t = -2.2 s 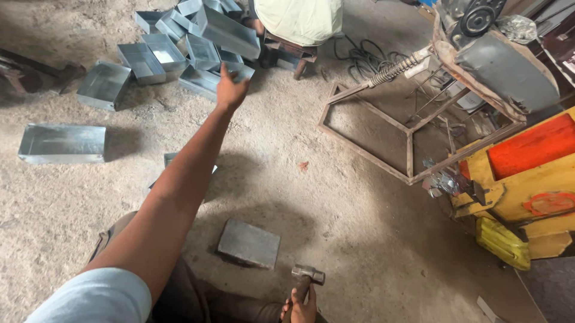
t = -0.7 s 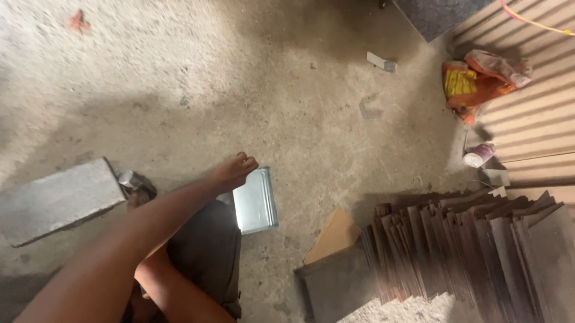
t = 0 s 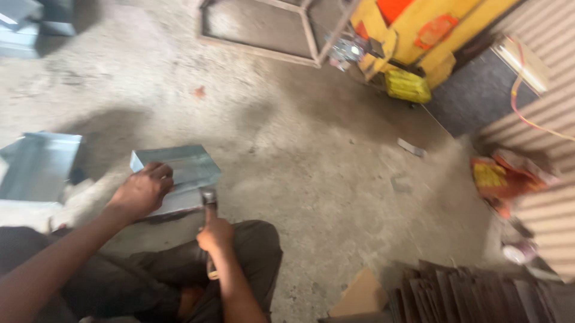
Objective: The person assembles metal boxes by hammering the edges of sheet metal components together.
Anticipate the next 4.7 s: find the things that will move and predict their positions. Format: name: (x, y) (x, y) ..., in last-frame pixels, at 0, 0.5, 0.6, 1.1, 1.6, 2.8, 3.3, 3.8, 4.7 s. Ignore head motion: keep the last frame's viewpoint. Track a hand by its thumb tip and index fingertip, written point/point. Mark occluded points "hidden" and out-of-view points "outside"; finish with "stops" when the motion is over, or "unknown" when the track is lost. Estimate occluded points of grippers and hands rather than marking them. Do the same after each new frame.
steel hammer with wooden handle: (210, 220) (226, 207) (225, 199) (211, 200) (231, 183) (209, 195) (241, 198) (232, 183) (224, 203)
shallow galvanized sheet metal box: (177, 170) (159, 176) (163, 169) (168, 172) (171, 169) (166, 197) (169, 181) (171, 166) (164, 177)
left hand: (167, 191)/(171, 188) (165, 168)/(136, 144) (168, 167)/(136, 144) (170, 168)/(152, 142) (168, 170)/(156, 144) (161, 199)/(149, 171) (178, 196)/(175, 168) (188, 173)/(174, 139) (179, 184)/(170, 150)
right hand: (202, 229)/(211, 205) (217, 206)/(229, 193) (216, 204)/(230, 184) (206, 206)/(219, 181) (215, 198)/(239, 172) (200, 201)/(213, 176) (229, 205)/(248, 184) (219, 202)/(241, 177) (213, 212)/(231, 188)

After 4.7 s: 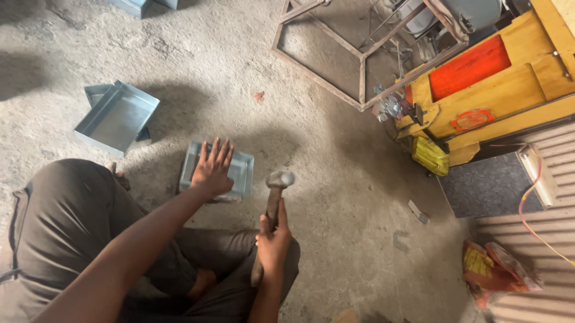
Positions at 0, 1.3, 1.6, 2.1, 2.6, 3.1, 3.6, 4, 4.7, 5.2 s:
steel hammer with wooden handle: (272, 211) (273, 215) (292, 208) (294, 208) (300, 212) (260, 196) (250, 191) (225, 191) (264, 197) (285, 206)
shallow galvanized sheet metal box: (218, 169) (224, 174) (221, 175) (219, 171) (220, 177) (229, 176) (229, 178) (230, 176) (228, 176) (215, 168)
left hand: (229, 179)/(231, 147) (221, 157)/(224, 155) (222, 178)/(224, 161) (221, 173)/(223, 159) (197, 166)/(202, 146) (194, 179)/(190, 163) (192, 176)/(192, 164) (190, 174)/(192, 170) (193, 176)/(190, 167) (199, 153)/(207, 140)
right hand: (261, 216)/(281, 200) (263, 216)/(281, 202) (274, 222)/(304, 203) (276, 218)/(306, 202) (282, 221)/(314, 205) (250, 204)/(276, 183) (234, 203)/(258, 180) (216, 203)/(233, 179) (254, 206)/(273, 187) (277, 210)/(297, 195)

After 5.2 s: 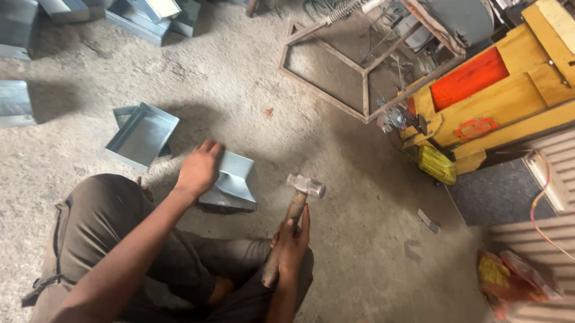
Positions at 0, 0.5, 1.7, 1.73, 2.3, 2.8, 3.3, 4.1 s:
steel hammer with wooden handle: (295, 214) (328, 176) (282, 190) (282, 190) (261, 199) (290, 200) (274, 203) (328, 196)
shallow galvanized sheet metal box: (226, 179) (235, 176) (241, 176) (239, 176) (241, 181) (246, 179) (244, 181) (215, 186)
left hand: (210, 164)/(218, 152) (229, 163)/(229, 156) (231, 176)/(233, 157) (229, 176)/(232, 154) (221, 188)/(215, 174) (221, 188)/(215, 171) (219, 188)/(214, 173) (228, 187)/(229, 174)
right hand: (287, 217)/(306, 203) (303, 190)/(335, 172) (275, 202)/(288, 180) (277, 203)/(290, 181) (260, 210)/(279, 187) (278, 213)/(299, 193) (268, 212)/(287, 189) (309, 214)/(342, 192)

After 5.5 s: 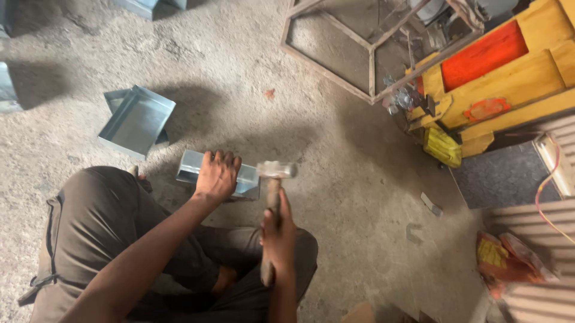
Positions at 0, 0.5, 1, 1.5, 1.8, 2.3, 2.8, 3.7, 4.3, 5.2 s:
steel hammer with wooden handle: (273, 202) (298, 203) (325, 177) (301, 187) (269, 193) (273, 200) (307, 224) (297, 223) (288, 216) (301, 171)
shallow galvanized sheet metal box: (218, 173) (226, 169) (262, 178) (263, 178) (260, 179) (254, 178) (256, 182) (242, 179) (249, 173) (254, 177)
left hand: (232, 168)/(233, 159) (232, 170)/(234, 155) (237, 187)/(236, 170) (237, 187)/(236, 170) (235, 187)/(233, 168) (233, 185)/(232, 169) (232, 184)/(230, 171) (210, 173)/(206, 156) (238, 173)/(242, 146) (224, 185)/(224, 176)
right hand: (265, 210)/(282, 190) (287, 220)/(311, 198) (303, 204)/(340, 171) (292, 211)/(309, 180) (263, 211)/(277, 182) (265, 217)/(284, 193) (299, 227)/(315, 215) (288, 225)/(306, 211) (278, 223)/(296, 204) (288, 184)/(312, 153)

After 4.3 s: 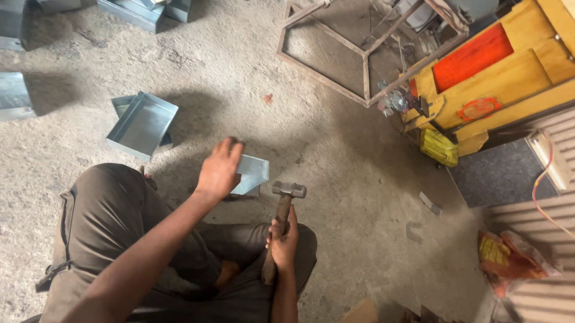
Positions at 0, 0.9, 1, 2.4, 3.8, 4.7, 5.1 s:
steel hammer with wooden handle: (282, 217) (289, 166) (276, 164) (272, 236) (270, 242) (338, 202) (282, 187)
shallow galvanized sheet metal box: (243, 173) (250, 178) (251, 180) (221, 178) (246, 181) (222, 215) (221, 213)
left hand: (233, 172)/(237, 147) (220, 186)/(221, 177) (221, 186)/(221, 177) (232, 179)/(232, 164) (222, 182)/(222, 169) (222, 204)/(226, 207) (223, 200)/(228, 204)
right hand: (273, 224)/(290, 206) (276, 178)/(300, 148) (267, 176)/(290, 146) (266, 230)/(277, 219) (262, 232)/(276, 217) (317, 201)/(353, 192) (278, 191)/(296, 169)

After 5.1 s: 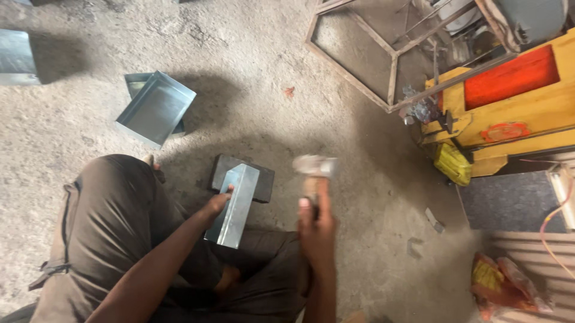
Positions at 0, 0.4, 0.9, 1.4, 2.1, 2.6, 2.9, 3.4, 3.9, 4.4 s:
steel hammer with wooden handle: (311, 197) (279, 192) (265, 193) (377, 204) (320, 199) (305, 200) (309, 205) (277, 205) (285, 216) (296, 217)
shallow galvanized sheet metal box: (233, 205) (234, 205) (233, 203) (266, 183) (253, 171) (252, 170) (227, 192) (228, 188) (243, 172) (254, 167)
left hand: (236, 193)/(240, 197) (234, 193)/(235, 194) (237, 191)/(243, 196) (240, 180)/(244, 167) (227, 167)/(230, 157) (228, 170)/(228, 157) (212, 179)/(208, 176) (211, 177)/(206, 175) (216, 165)/(215, 159) (236, 166)/(231, 140)
right hand: (307, 202)/(326, 178) (279, 190)/(301, 170) (262, 195)/(272, 171) (368, 210)/(395, 180) (313, 204)/(328, 180) (299, 202)/(309, 178) (301, 203)/(321, 182) (270, 198)/(288, 181) (279, 209)/(293, 194) (296, 209)/(305, 196)

